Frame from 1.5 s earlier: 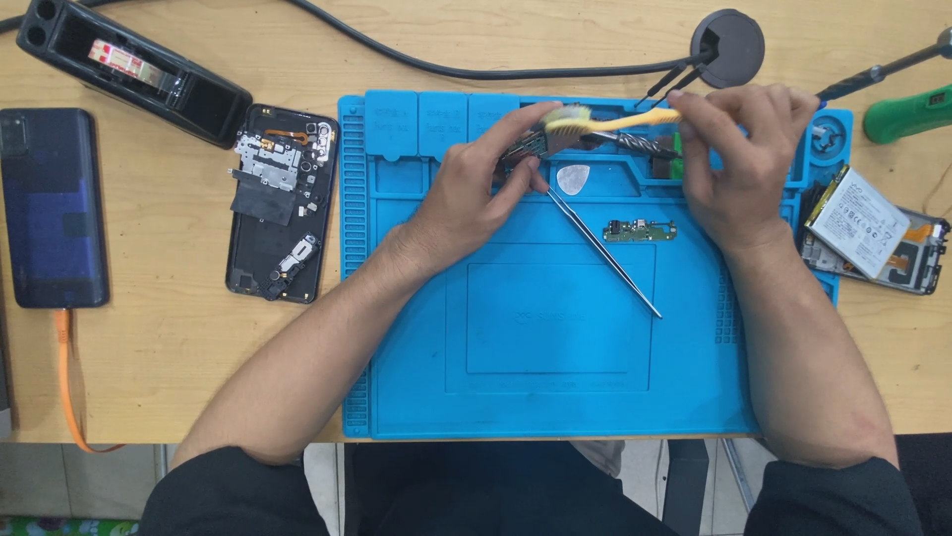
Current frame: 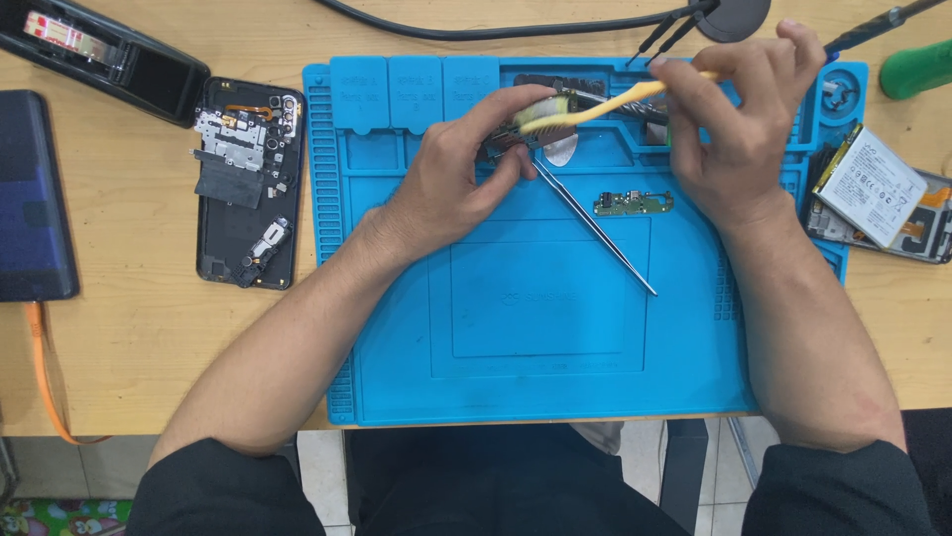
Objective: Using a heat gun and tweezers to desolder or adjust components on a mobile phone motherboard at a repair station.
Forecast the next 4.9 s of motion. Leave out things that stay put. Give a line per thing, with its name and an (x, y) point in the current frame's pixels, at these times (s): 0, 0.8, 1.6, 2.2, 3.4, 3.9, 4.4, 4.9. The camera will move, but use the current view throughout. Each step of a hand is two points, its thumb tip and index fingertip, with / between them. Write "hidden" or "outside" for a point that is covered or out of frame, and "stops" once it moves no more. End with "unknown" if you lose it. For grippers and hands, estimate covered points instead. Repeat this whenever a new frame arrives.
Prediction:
yellow toothbrush: (619, 101) (623, 90) (613, 98) (611, 99) (600, 121) stops
phone motherboard: (521, 131) (526, 132) (520, 121) (520, 120) (540, 114) (541, 120) stops
left hand: (526, 152)/(549, 98) (528, 152)/(545, 96) (525, 143)/(535, 85) (523, 144)/(536, 89) (523, 162)/(541, 73) (542, 178)/(550, 82) (541, 176)/(554, 89) (538, 169)/(552, 90)
right hand: (681, 73)/(663, 65) (689, 67)/(675, 51) (684, 80)/(665, 69) (691, 80)/(670, 63) (657, 95)/(641, 82) (652, 92)/(639, 82) (661, 91)/(642, 80) (667, 86)/(652, 72)

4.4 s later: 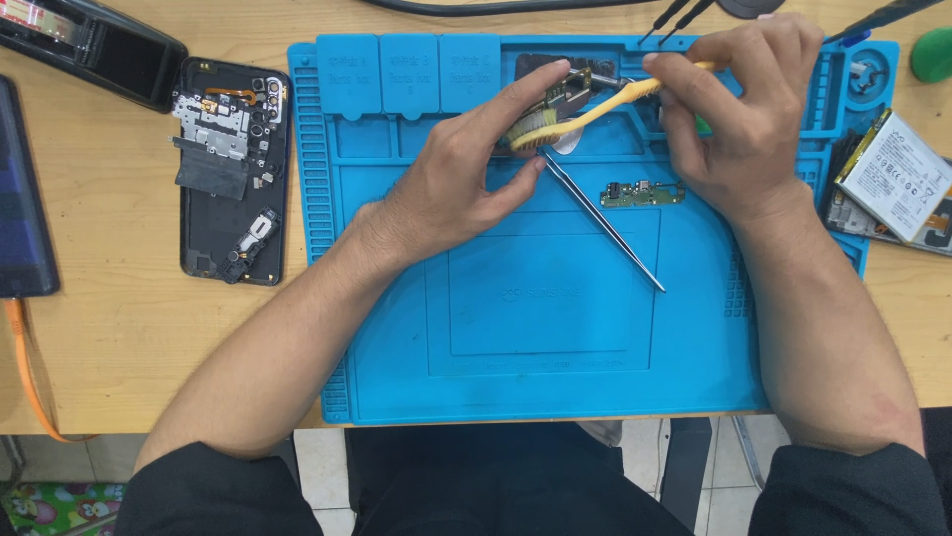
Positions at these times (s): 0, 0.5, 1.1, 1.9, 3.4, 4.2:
right hand: (675, 72)/(655, 60) (682, 66)/(666, 51) (676, 72)/(659, 58) (688, 62)/(670, 47) (666, 75)/(653, 60) (664, 73)/(653, 60)

